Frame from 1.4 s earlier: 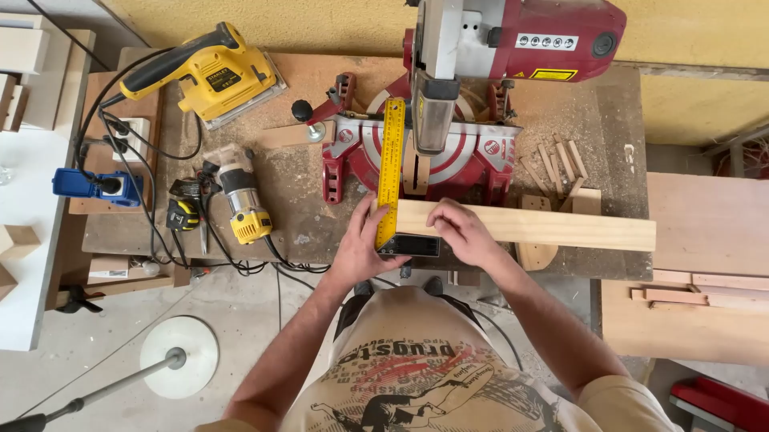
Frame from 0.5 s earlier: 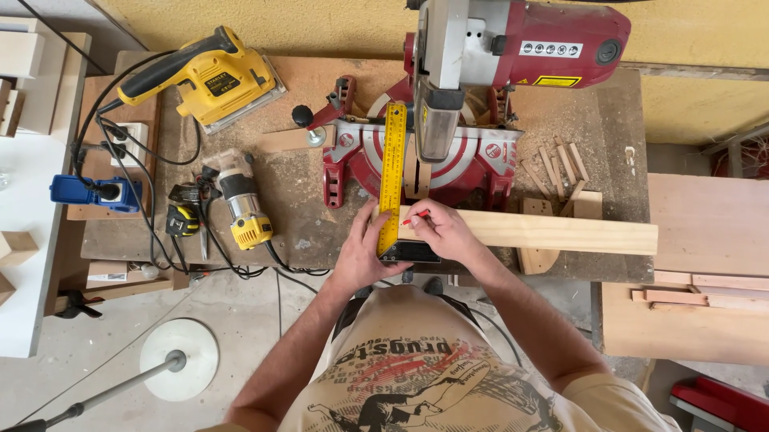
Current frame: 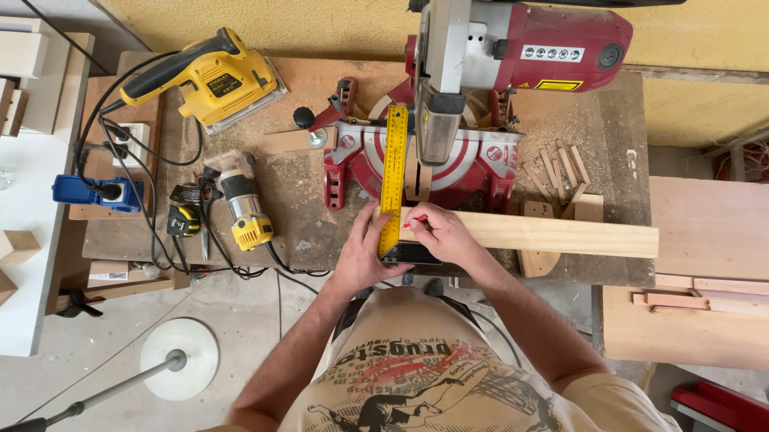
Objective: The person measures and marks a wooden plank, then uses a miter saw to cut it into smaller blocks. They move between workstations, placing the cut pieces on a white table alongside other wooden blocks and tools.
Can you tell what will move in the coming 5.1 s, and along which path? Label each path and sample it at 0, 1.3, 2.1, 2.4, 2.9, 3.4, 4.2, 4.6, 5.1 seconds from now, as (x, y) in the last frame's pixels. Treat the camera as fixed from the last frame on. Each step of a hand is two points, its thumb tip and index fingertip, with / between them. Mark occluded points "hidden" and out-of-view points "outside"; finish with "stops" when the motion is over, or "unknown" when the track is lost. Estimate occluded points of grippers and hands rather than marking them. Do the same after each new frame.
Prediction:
yellow try square: (393, 185) (392, 185) (393, 185) (393, 185) (394, 186) (393, 186) (393, 185) (392, 183) (425, 211)
left hand: (411, 265)/(391, 215) (411, 263)/(389, 214) (412, 264)/(390, 214) (412, 264)/(390, 214) (412, 263)/(390, 214) (411, 262)/(391, 213) (411, 264)/(390, 214) (408, 262)/(388, 211) (386, 253)/(367, 201)
right hand: (411, 221)/(411, 222) (408, 223)/(407, 225) (408, 224)/(407, 227) (408, 224)/(406, 227) (407, 224)/(407, 227) (409, 221)/(406, 222) (409, 215)/(405, 217) (416, 266)/(412, 236) (439, 269)/(444, 242)

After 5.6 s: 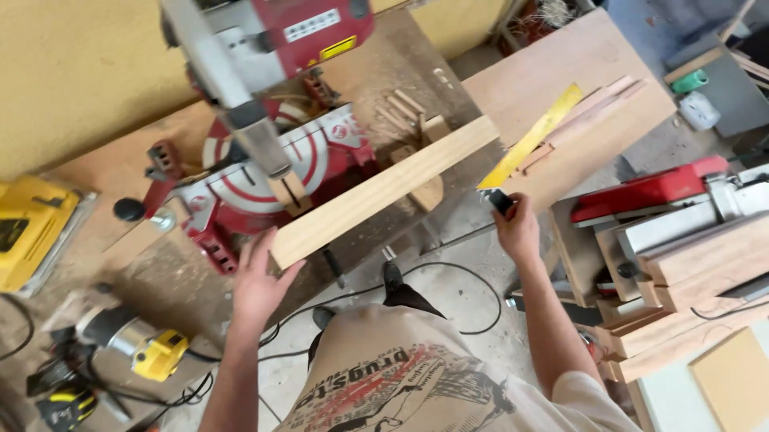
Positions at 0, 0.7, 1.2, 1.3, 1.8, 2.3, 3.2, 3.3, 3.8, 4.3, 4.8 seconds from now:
long pale wooden plank: (387, 190) (394, 182) (402, 174) (402, 175) (400, 177) (374, 115) (362, 106) (357, 105) (259, 161) stops
yellow try square: (526, 144) (503, 164) (504, 161) (503, 161) (500, 186) stops
red and grey miter saw: (252, 102) (252, 102) (252, 102) (252, 102) (252, 102) (252, 102) (227, 77) (225, 79) (248, 115) (239, 121) (237, 121)
left hand: (304, 264)/(275, 231) (303, 263)/(262, 228) (307, 259)/(265, 227) (306, 260)/(264, 228) (302, 262)/(270, 221) (266, 197)/(237, 163) (261, 188)/(243, 154) stops
right hand: (494, 215)/(511, 200) (506, 206)/(515, 195) (513, 203)/(521, 204) (508, 201)/(522, 200) (438, 200)/(436, 141) (404, 125)/(384, 88) outside (252, 19)/outside (339, 100)/(316, 58) (332, 115)/(318, 83) (331, 118)/(322, 89)

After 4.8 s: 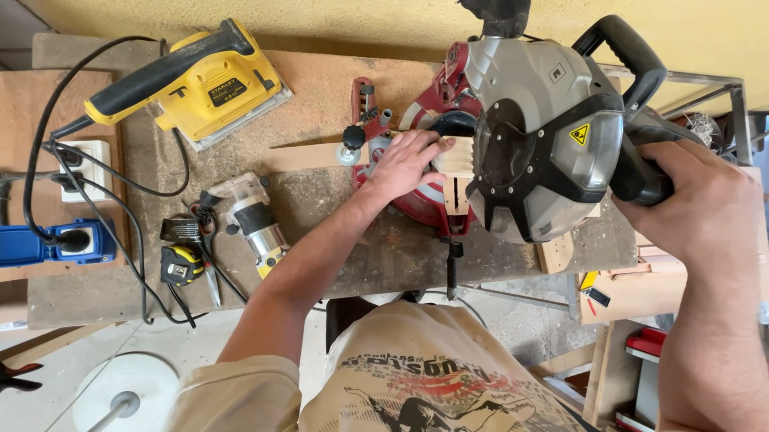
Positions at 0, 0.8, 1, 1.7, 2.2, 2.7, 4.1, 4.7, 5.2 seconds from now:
long pale wooden plank: (458, 157) (458, 156) (458, 156) (601, 163) (600, 164) (593, 162) (572, 158) stops
red and grey miter saw: (535, 136) (534, 135) (534, 135) (559, 117) (532, 92) stops
thin tapered wood scrap: (306, 156) (306, 156) (306, 156) (306, 156) (306, 156) (306, 156) (376, 147) (382, 148) (392, 148)
left hand: (445, 181)/(452, 140) (446, 180)/(452, 140) (445, 181)/(454, 139) (445, 178)/(452, 138) (449, 176)/(454, 138) (437, 180)/(431, 151) (352, 164)/(336, 138) (358, 166)/(335, 136) (393, 174)/(398, 155)
right hand: (622, 183)/(638, 156) (622, 181)/(639, 155) (622, 184)/(639, 157) (688, 92)/(707, 62) (527, 167)/(537, 150) (490, 181)/(507, 139) (476, 169)/(488, 148) (479, 174)/(490, 147) (479, 178)/(489, 149)

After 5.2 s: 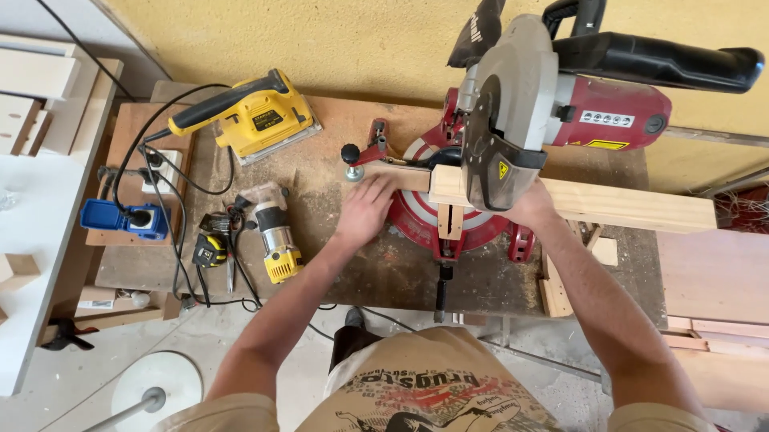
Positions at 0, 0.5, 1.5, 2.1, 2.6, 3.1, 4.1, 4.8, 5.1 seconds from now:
red saw clamp with black knob: (359, 156) (359, 156) (359, 156) (361, 159) (359, 159) (357, 156) (369, 164) (381, 167) (381, 167)
left hand: (392, 199)/(396, 182) (399, 198)/(404, 187) (347, 160)/(345, 154) (382, 134)/(366, 137) (403, 148)/(381, 151) (383, 137)/(371, 145) (377, 143)/(375, 138) (363, 190)/(355, 164) (367, 189)/(359, 163)

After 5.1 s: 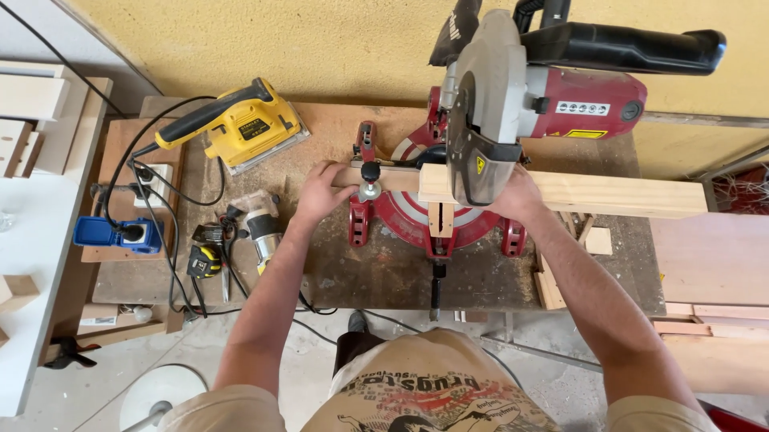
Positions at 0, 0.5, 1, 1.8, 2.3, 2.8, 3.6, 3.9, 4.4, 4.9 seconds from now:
long pale wooden plank: (561, 192) (560, 193) (559, 194) (549, 191) (539, 195) stops
thin tapered wood scrap: (382, 179) (385, 178) (384, 179) (386, 176) (385, 179) (364, 179) (389, 182) (384, 180) (365, 177) (364, 177)
right hand: (467, 207)/(483, 178) (463, 209)/(482, 171) (458, 212)/(482, 162) (489, 237)/(489, 189) (374, 232)/(378, 216) (379, 181)/(375, 167) (356, 155)/(354, 164) (335, 174)/(338, 169) (381, 171)/(378, 150) (349, 156)/(349, 159)

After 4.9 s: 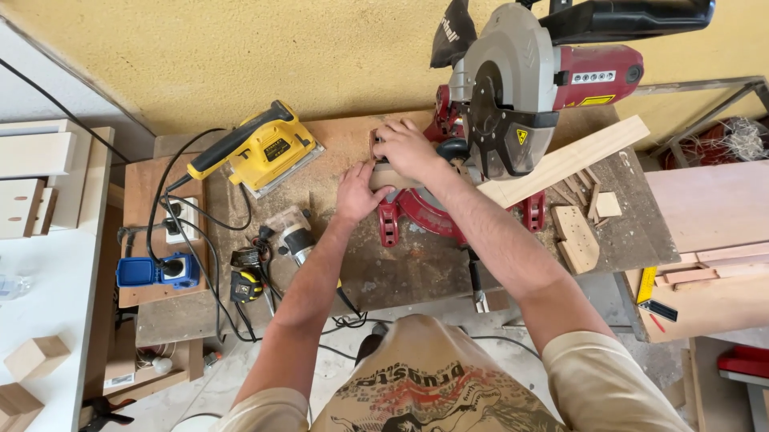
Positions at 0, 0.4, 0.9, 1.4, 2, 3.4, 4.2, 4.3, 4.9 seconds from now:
left hand: (392, 192)/(376, 162) (392, 192)/(376, 162) (391, 192)/(376, 165) (390, 193)/(375, 164) (391, 194)/(375, 167) (392, 193)/(377, 163) (407, 195)/(382, 158) stops
right hand: (379, 156)/(380, 159) (400, 152)/(391, 153) (387, 165)/(377, 167) (380, 159)/(373, 154) (375, 166)/(376, 166) (419, 170)/(418, 158) (403, 163)/(412, 157) (406, 159)/(414, 158) (410, 153)/(417, 159)

